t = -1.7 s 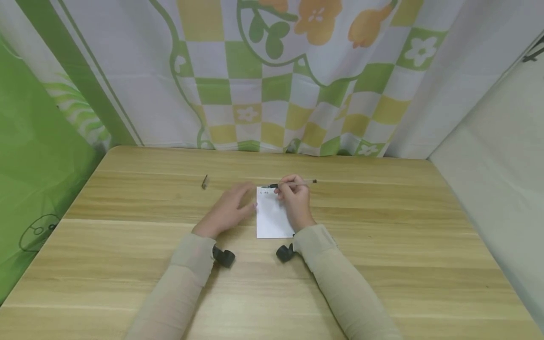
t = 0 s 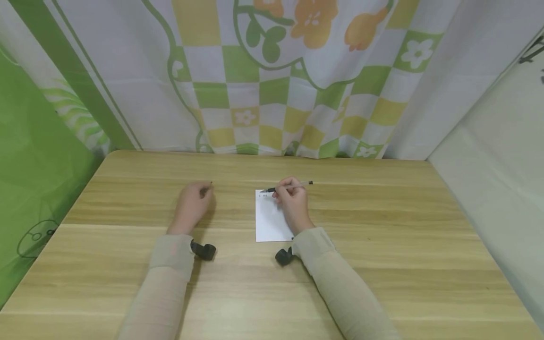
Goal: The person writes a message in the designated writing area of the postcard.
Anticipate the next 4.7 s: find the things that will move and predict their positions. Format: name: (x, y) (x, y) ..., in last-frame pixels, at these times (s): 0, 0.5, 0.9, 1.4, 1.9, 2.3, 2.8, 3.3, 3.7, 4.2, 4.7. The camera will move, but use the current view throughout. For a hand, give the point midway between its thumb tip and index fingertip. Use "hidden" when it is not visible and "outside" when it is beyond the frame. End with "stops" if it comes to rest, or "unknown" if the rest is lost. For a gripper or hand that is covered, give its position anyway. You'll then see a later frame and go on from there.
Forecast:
pen cap with black clip: (207, 188) (208, 191) (209, 192) (213, 192) (218, 192) (224, 192) (236, 191) (245, 192) (248, 191) stops
left hand: (216, 187) (217, 190) (217, 191) (217, 192) (222, 193) (229, 192) (239, 192) (246, 193) (250, 193) stops

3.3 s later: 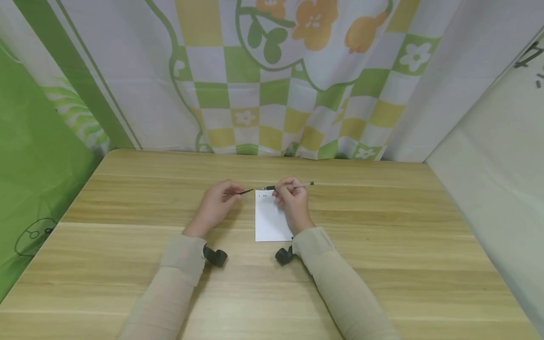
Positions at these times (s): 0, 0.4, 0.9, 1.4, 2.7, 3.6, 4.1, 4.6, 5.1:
clear pen with black grip: (286, 186) (285, 187) (284, 187) (281, 188) (281, 189) (280, 189) (276, 189) (271, 194) (267, 202)
pen cap with black clip: (245, 192) (248, 191) (250, 191) (250, 192) (258, 193) (257, 190) (252, 185) (248, 183) (247, 184)
left hand: (246, 193) (249, 193) (251, 193) (253, 193) (256, 194) (256, 189) (249, 182) (246, 180) (246, 179)
right hand: (281, 185) (282, 185) (280, 186) (278, 187) (276, 188) (276, 187) (271, 189) (270, 190) (267, 194)

